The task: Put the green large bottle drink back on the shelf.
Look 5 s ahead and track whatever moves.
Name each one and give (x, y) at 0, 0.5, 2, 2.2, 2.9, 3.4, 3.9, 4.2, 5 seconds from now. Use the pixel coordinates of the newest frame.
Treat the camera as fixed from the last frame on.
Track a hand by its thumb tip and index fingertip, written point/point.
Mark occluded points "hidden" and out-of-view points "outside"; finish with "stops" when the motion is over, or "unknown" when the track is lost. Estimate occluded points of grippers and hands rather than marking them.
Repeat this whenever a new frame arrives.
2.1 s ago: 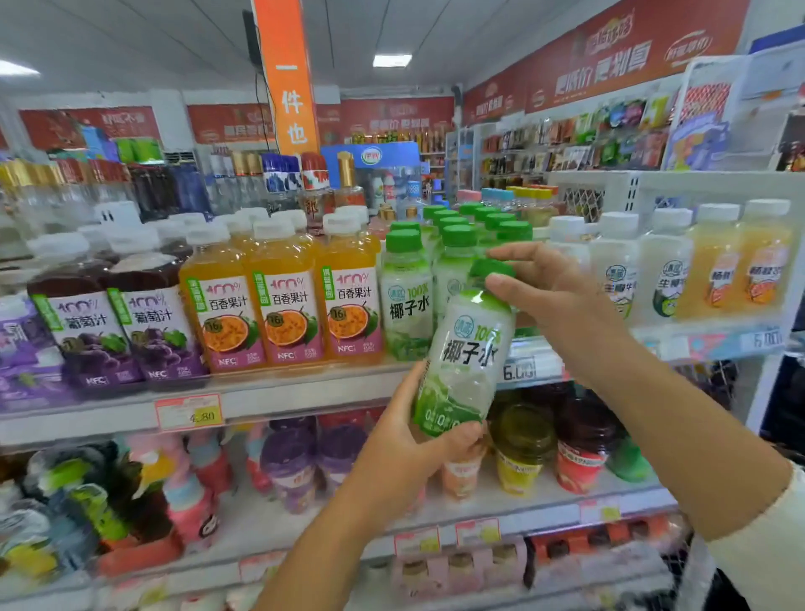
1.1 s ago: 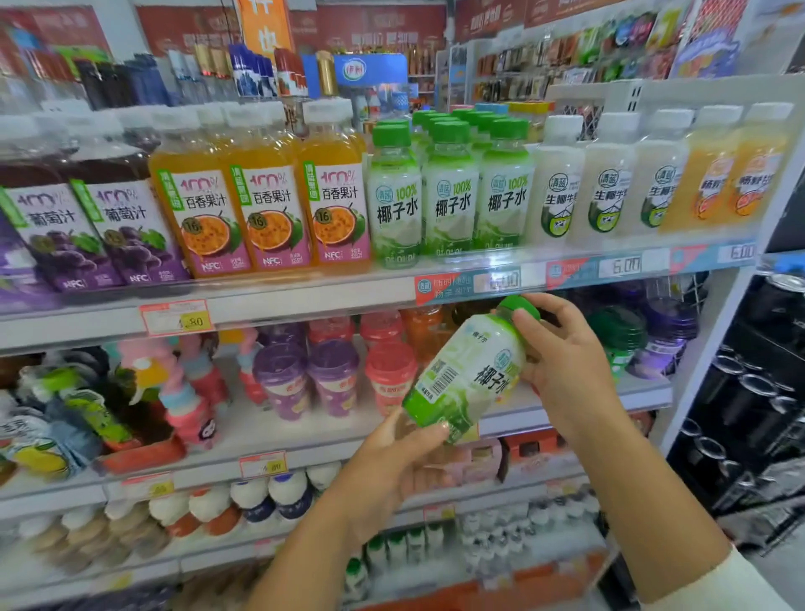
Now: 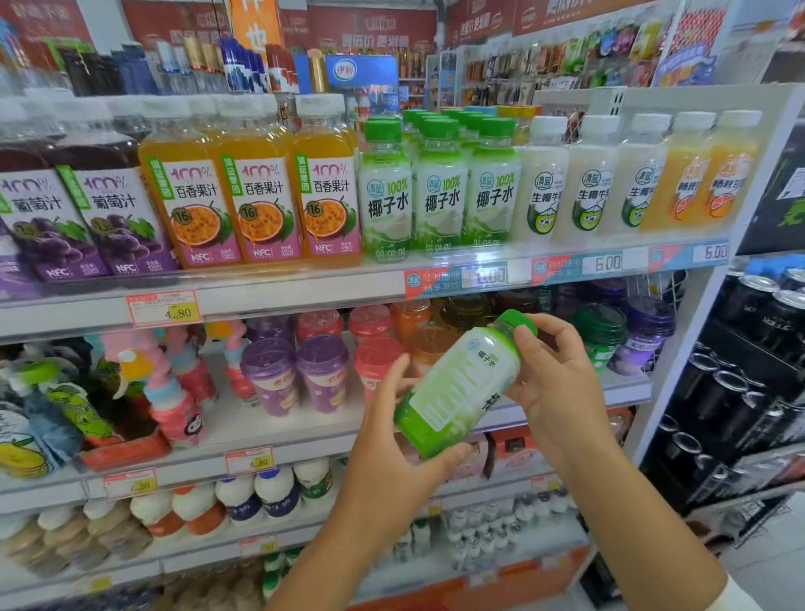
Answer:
green-capped coconut water bottle: (462, 384) (450, 377) (412, 18) (393, 72) (376, 125) (390, 94) hidden hidden hidden
green-capped coconut water bottle: (439, 186) (439, 186) (439, 186) (439, 186) (439, 186) (439, 186) (470, 134) (441, 306) (461, 391)
left hand: (478, 440)/(414, 348) (453, 432)/(422, 353) (380, 110)/(379, 83) (379, 113)/(376, 106) (378, 116)/(372, 114) (378, 124)/(379, 112) (429, 190)/(418, 137) (445, 382)/(412, 299) (476, 460)/(435, 367)
right hand: (517, 329)/(517, 319) (501, 332)/(507, 326) outside (391, 23)/(399, 1) (374, 126)/(368, 112) (425, 129)/(420, 124) (470, 70)/(485, 32) (443, 225)/(460, 214) (476, 322)/(483, 306)

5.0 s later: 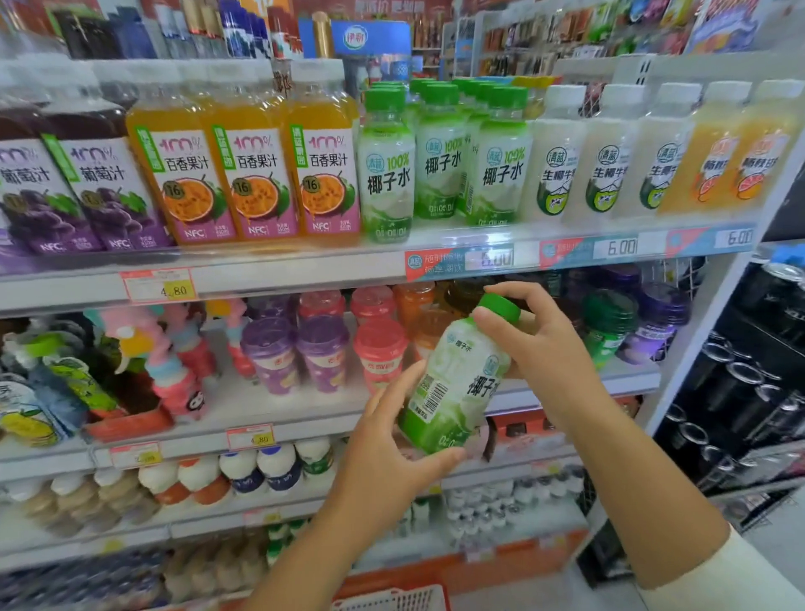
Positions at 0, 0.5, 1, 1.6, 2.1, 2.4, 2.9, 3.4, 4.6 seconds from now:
green-capped coconut water bottle: (458, 378) (485, 363) (508, 373) (498, 380) (493, 364) (492, 327) (466, 129) (445, 141) (448, 166)
green-capped coconut water bottle: (439, 155) (439, 155) (439, 155) (439, 155) (439, 155) (439, 155) (439, 155) hidden (448, 78)
left hand: (470, 449)/(431, 354) (502, 420)/(458, 351) (513, 424)/(484, 379) (510, 435)/(471, 356) (511, 418)/(470, 349) (505, 381)/(473, 310) (401, 124)/(377, 66) (393, 151)/(380, 88) (442, 120)/(442, 82)
right hand: (476, 308)/(484, 291) (533, 308)/(532, 290) (561, 323)/(556, 309) (547, 332)/(553, 322) (543, 317)/(543, 299) (536, 277)/(539, 256) (460, 78)/(476, 25) (429, 94)/(434, 58) (458, 37)/(432, 1)

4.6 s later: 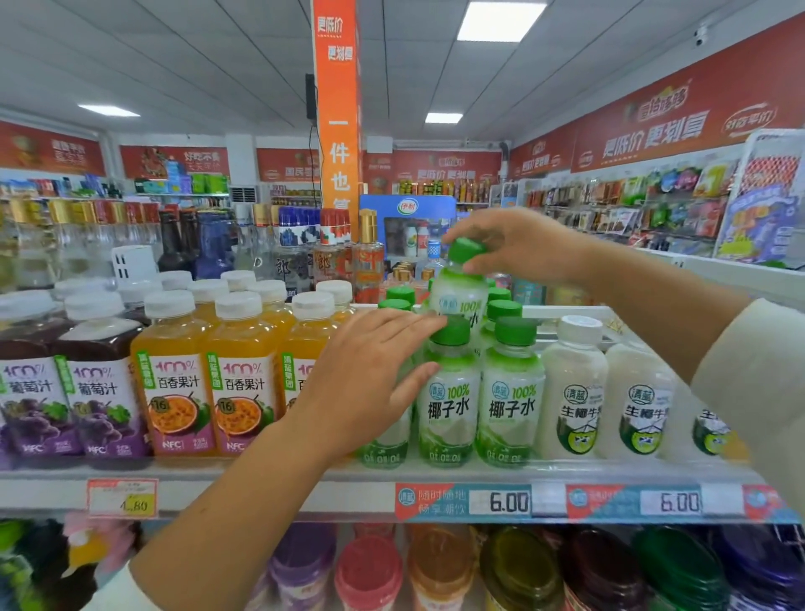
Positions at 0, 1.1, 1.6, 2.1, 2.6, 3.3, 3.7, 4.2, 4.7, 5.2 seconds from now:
green-capped coconut water bottle: (459, 292) (536, 551) (548, 604) outside outside outside outside outside (574, 585) outside
left hand: (437, 360)/(443, 314) outside/(516, 572) outside outside outside outside outside outside outside/(557, 583) outside/(567, 596)
right hand: (462, 272)/(437, 243) (574, 484)/(574, 461) (595, 538)/(590, 515) (631, 563)/(637, 546) (646, 590)/(657, 567) (647, 577)/(659, 557) (645, 579)/(649, 553) (634, 568)/(634, 544) (615, 511)/(629, 500) (623, 542)/(622, 513)

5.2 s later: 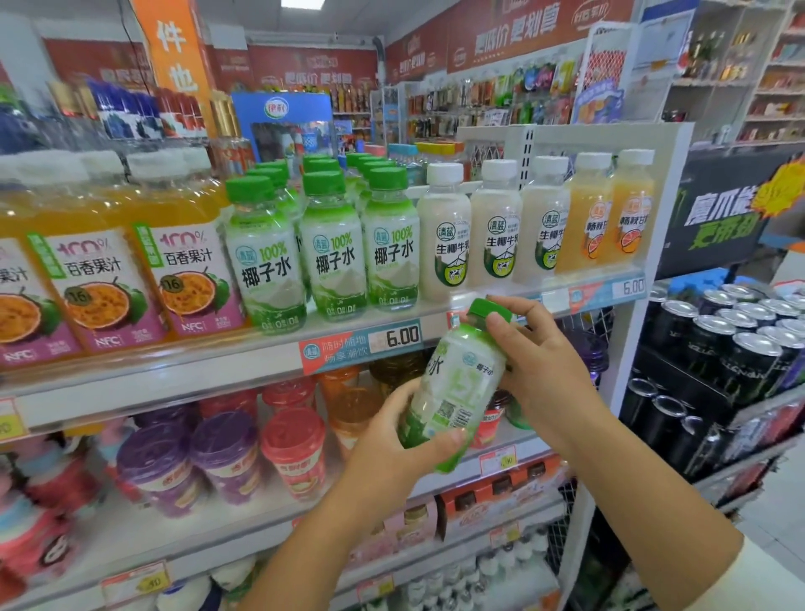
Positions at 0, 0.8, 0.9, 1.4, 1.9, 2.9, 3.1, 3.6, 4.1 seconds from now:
green-capped coconut water bottle: (455, 384) (483, 404) (485, 408) (474, 399) (453, 322) (322, 149) (320, 159) stops
green-capped coconut water bottle: hidden hidden hidden hidden hidden hidden hidden (323, 165) (330, 135)
left hand: (468, 431)/(447, 375) (494, 471)/(466, 401) (498, 472)/(467, 403) (488, 452)/(452, 378) (461, 368)/(428, 305) (323, 196)/(323, 162) (321, 196)/(322, 164) (316, 189)/(316, 159) (319, 186)/(320, 159)
right hand: (481, 321)/(481, 306) (517, 333)/(523, 320) (519, 335)/(524, 324) (497, 333)/(508, 314) (484, 258)/(484, 229) (312, 142)/(307, 116) (313, 166)/(303, 140) (327, 154)/(305, 145) (329, 104)/(305, 73)

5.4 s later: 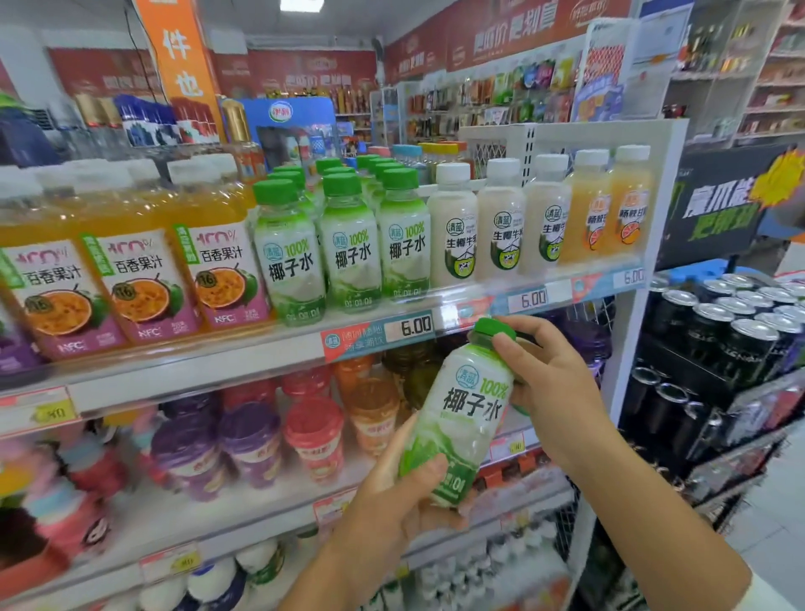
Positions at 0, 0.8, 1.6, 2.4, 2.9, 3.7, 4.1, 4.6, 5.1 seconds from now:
green-capped coconut water bottle: (460, 413) (456, 415) (477, 431) (476, 426) (474, 323) (358, 70) (337, 155) (333, 168) (338, 182)
left hand: (472, 478)/(453, 413) (476, 480)/(431, 411) (482, 486)/(443, 424) (483, 484)/(449, 420) (478, 388)/(446, 314) (350, 160)/(356, 150) (356, 157)/(360, 152) (368, 174)/(360, 156) (368, 175)/(360, 153)
right hand: (493, 337)/(489, 325) (501, 360)/(501, 343) (521, 377)/(521, 363) (527, 378)/(518, 358) (521, 266)/(524, 247) (361, 18)/outside (327, 131)/(329, 109) (336, 175)/(329, 164) (338, 165)/(305, 169)

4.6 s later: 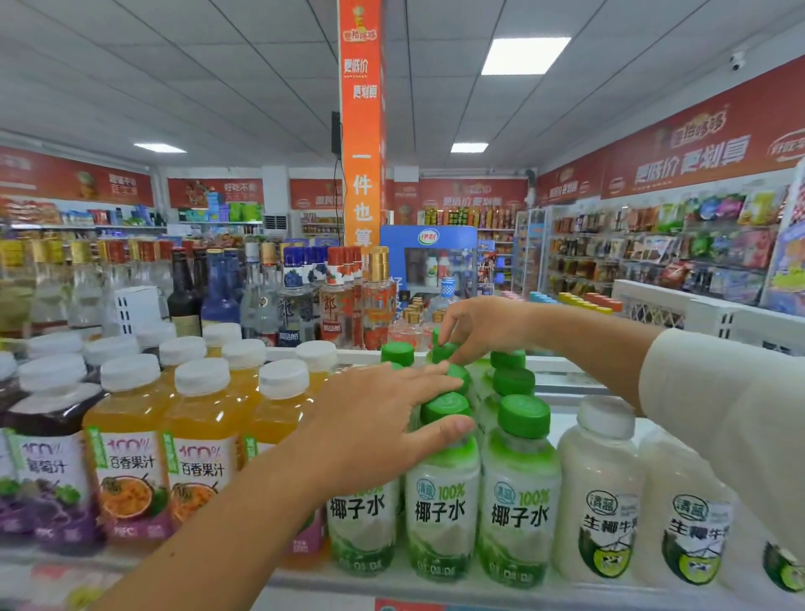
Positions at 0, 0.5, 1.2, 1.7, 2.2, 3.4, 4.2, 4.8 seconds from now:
green-capped coconut water bottle: hidden (444, 338) (561, 363) outside outside outside outside (506, 264)
left hand: (476, 419)/(475, 368) (476, 418)/(476, 366) (526, 537)/(487, 341) outside outside outside outside (435, 408)/(454, 356)
right hand: (448, 362)/(443, 346) (455, 339)/(421, 336) (604, 257)/(584, 204) outside outside outside outside (511, 200)/(520, 171)

